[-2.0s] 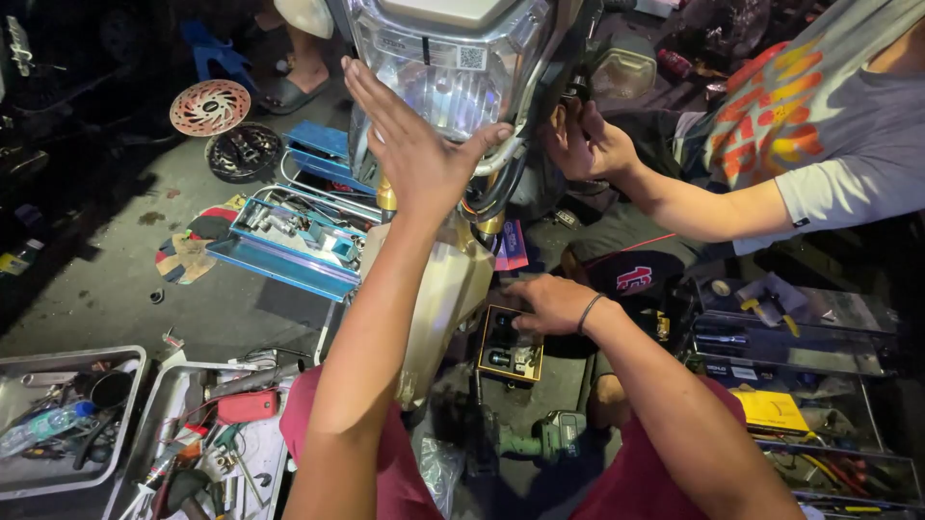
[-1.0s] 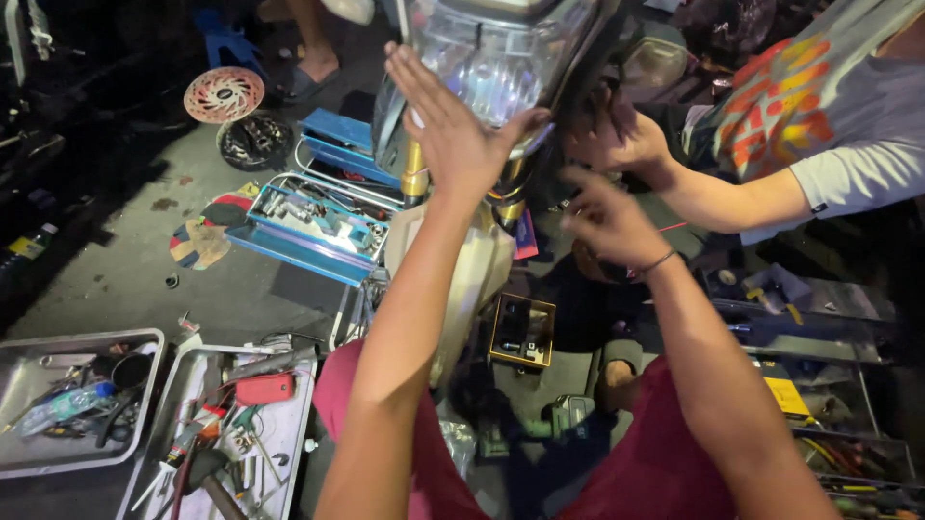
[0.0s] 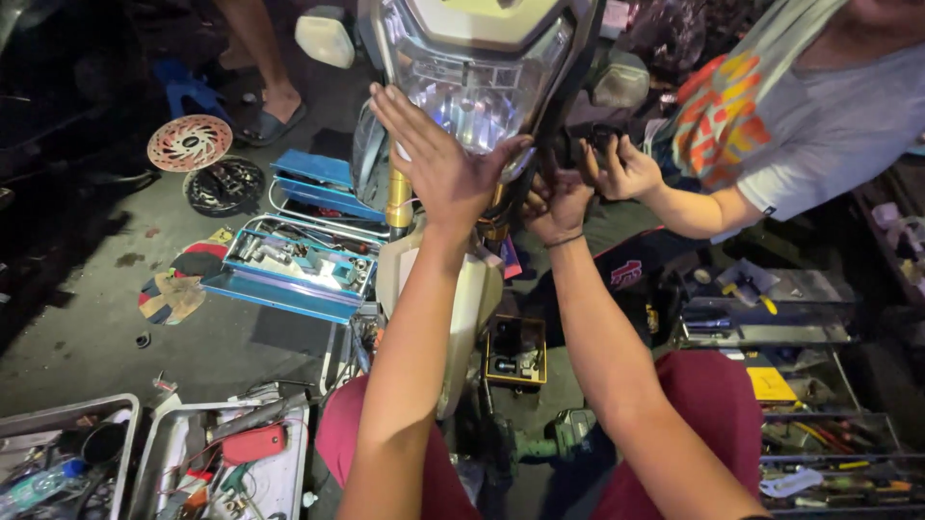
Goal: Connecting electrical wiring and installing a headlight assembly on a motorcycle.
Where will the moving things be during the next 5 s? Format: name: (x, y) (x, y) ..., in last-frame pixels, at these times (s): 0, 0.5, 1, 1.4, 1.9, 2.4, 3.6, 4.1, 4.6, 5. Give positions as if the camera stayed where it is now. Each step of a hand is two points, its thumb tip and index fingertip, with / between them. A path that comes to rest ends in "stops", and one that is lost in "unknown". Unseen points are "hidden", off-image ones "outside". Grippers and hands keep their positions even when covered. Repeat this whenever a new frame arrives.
motorcycle headlight assembly with silver cowl: (470, 75) (464, 77) (467, 76) (469, 71) (467, 74) (468, 76) (467, 77) (481, 80) (507, 89) (518, 78)
motorcycle front wheel with silver fender and gold fork: (462, 300) (462, 300) (462, 300) (462, 300) (462, 300) (462, 300) (462, 300) (462, 300) (483, 311) (497, 316)
left hand: (530, 139)/(388, 96) (526, 138)/(386, 99) (527, 138)/(388, 98) (529, 139)/(391, 99) (526, 139)/(392, 95) (533, 140)/(393, 102) (528, 138)/(393, 102) (535, 137)/(407, 96) (548, 139)/(437, 106) (540, 150)/(467, 109)
right hand: (580, 155)/(543, 146) (564, 170)/(547, 183) (557, 165)/(555, 157) (564, 141)/(566, 144) (558, 140)/(566, 138) (563, 355)/(550, 325) (581, 461)/(573, 443) (592, 277)/(594, 260) (523, 298)/(528, 286) (527, 279)/(529, 259)

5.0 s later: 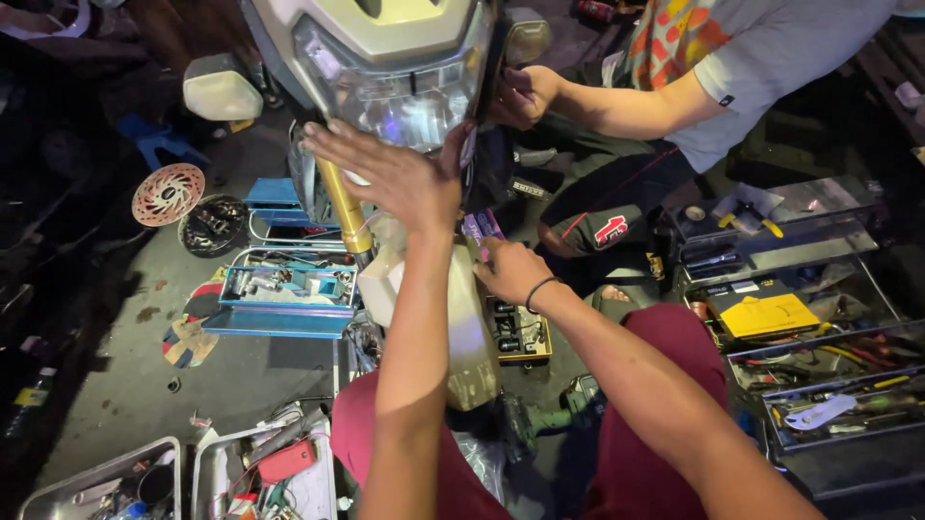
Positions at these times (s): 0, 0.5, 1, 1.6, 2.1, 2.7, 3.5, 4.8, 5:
motorcycle headlight assembly with silver cowl: (387, 75) (450, 31) (429, 28) (438, 46) (436, 29) (440, 44) (434, 98) (453, 95) (451, 97)
motorcycle front wheel with silver fender and gold fork: (455, 311) (441, 295) stops
left hand: (444, 139)/(333, 123) (468, 138)/(417, 110) (490, 130)/(430, 112) (336, 214)/(315, 205) (302, 314)/(289, 310) (306, 310)/(283, 298) (307, 306)/(289, 305) (312, 309)/(289, 293) (309, 308)/(291, 296)
right hand: (479, 268)/(483, 246) (515, 173)/(511, 141) (494, 162)/(483, 117) (443, 167)/(474, 112) (423, 171)/(464, 117) (432, 163)/(486, 110) (442, 162)/(482, 121) (433, 168)/(485, 119) (426, 174)/(450, 138)

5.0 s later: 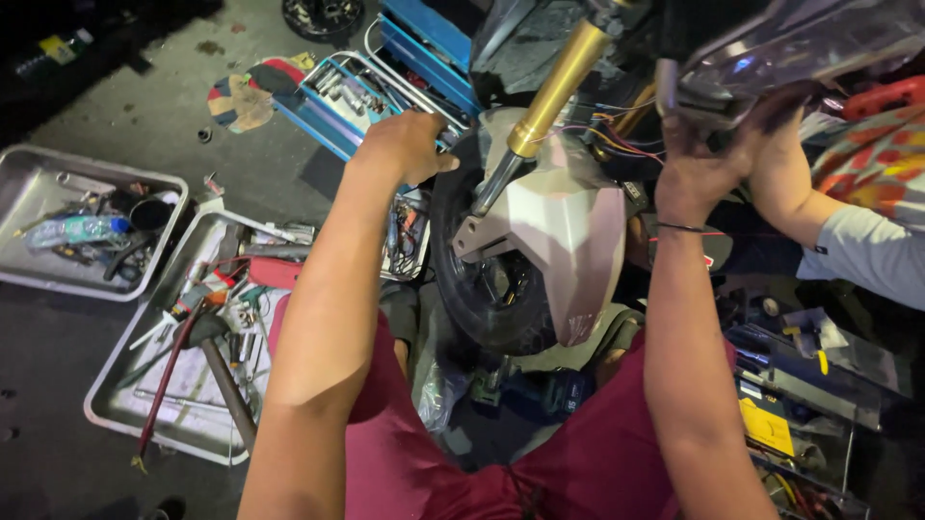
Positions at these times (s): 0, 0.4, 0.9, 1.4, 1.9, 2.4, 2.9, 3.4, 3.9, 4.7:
motorcycle headlight assembly with silver cowl: (788, 46) (785, 51) (726, 63) (790, 72) (777, 59) (774, 38) (777, 36) (772, 50) (792, 34) (805, 37)
motorcycle front wheel with silver fender and gold fork: (556, 231) (556, 231) (556, 231) (556, 231) (556, 231) (556, 231) (562, 244) (565, 248) (570, 257) (570, 257)
left hand: (454, 163)/(436, 139) (470, 153)/(439, 137) (476, 185)/(456, 138) (411, 240)/(431, 231) (338, 401)/(392, 339) (562, 219)/(570, 201) (542, 315)/(540, 261) (579, 315)/(579, 267) (689, 99)/(657, 96) (758, 92)/outside
right hand: (670, 110)/(739, 90) (664, 108)/(785, 90) (644, 125)/(772, 106) (693, 137)/(815, 110) (677, 120)/(813, 104) (656, 121)/(769, 89) (647, 125)/(756, 99) (644, 127)/(759, 102) (665, 129)/(774, 96) (697, 121)/(789, 101)

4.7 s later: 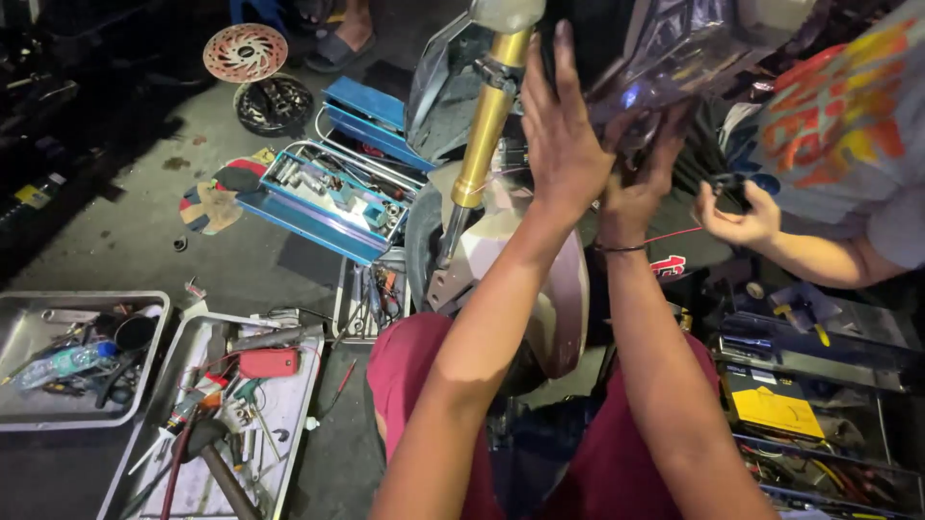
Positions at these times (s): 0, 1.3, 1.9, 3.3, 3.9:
motorcycle headlight assembly with silver cowl: (672, 51) (677, 41) (703, 129) outside outside
left hand: (645, 104)/(559, 31) (644, 148)/(588, 65) (650, 241)/(585, 137) (807, 345)/(815, 318) (757, 341)/(784, 323)
right hand: (612, 136)/(684, 103) (649, 141)/(612, 151) (656, 230)/(646, 219) outside outside

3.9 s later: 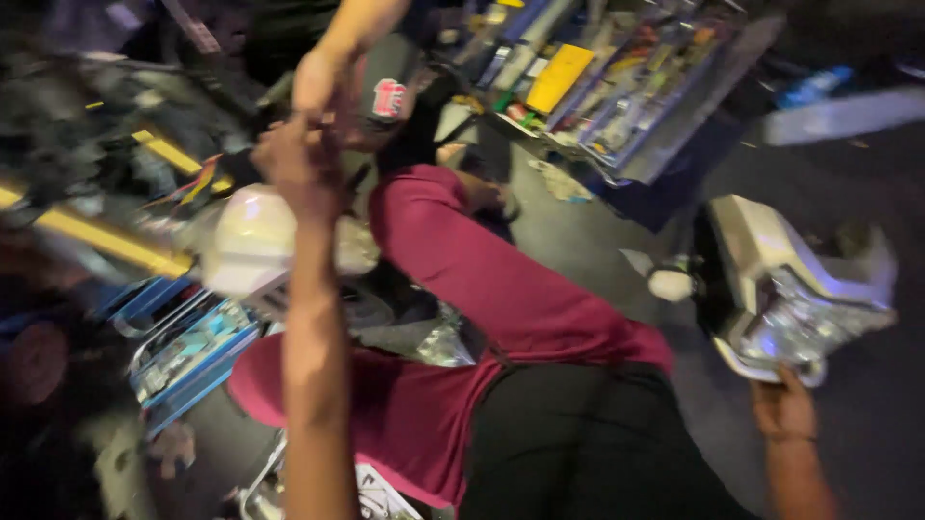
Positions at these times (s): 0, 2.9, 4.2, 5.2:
small black clamp bracket: hidden (263, 276) (278, 225) (279, 227)
left hand: (315, 143)/(304, 116) (170, 340)/(134, 317) (199, 259)/(187, 252) (202, 283)/(178, 269)
right hand: (779, 357)/(776, 344) (421, 104)/(398, 77) (207, 260)/(188, 243) (222, 261)/(197, 239)

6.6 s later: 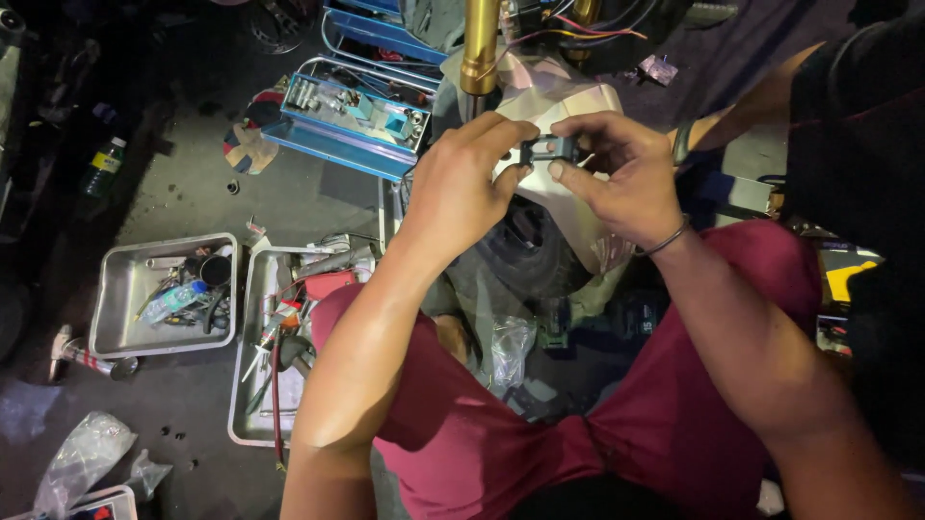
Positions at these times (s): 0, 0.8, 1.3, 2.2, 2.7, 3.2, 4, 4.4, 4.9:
small black clamp bracket: (549, 149) (561, 161) (554, 153) (569, 147) (631, 126) (716, 127) (659, 160) (622, 185) (621, 191)
motorcycle front wheel with silver fender and gold fork: (549, 166) (549, 166) (549, 166) (549, 166) (549, 166) (549, 166) (566, 155) (550, 156) (546, 165)
left hand: (518, 170)/(538, 134) (522, 179)/(552, 145) (525, 171)/(552, 139) (536, 174)/(560, 139) (526, 164)/(517, 118) (436, 364)/(479, 339) (607, 257)/(577, 247) (596, 231)/(567, 239) (563, 237)/(538, 263)
right hand: (547, 164)/(560, 126) (543, 168)/(544, 136) (554, 167)/(555, 129) (553, 156)/(565, 121) (611, 123)/(617, 99) (705, 111)/(712, 109) (662, 168)/(645, 153) (620, 181)/(608, 156) (624, 196)/(605, 165)

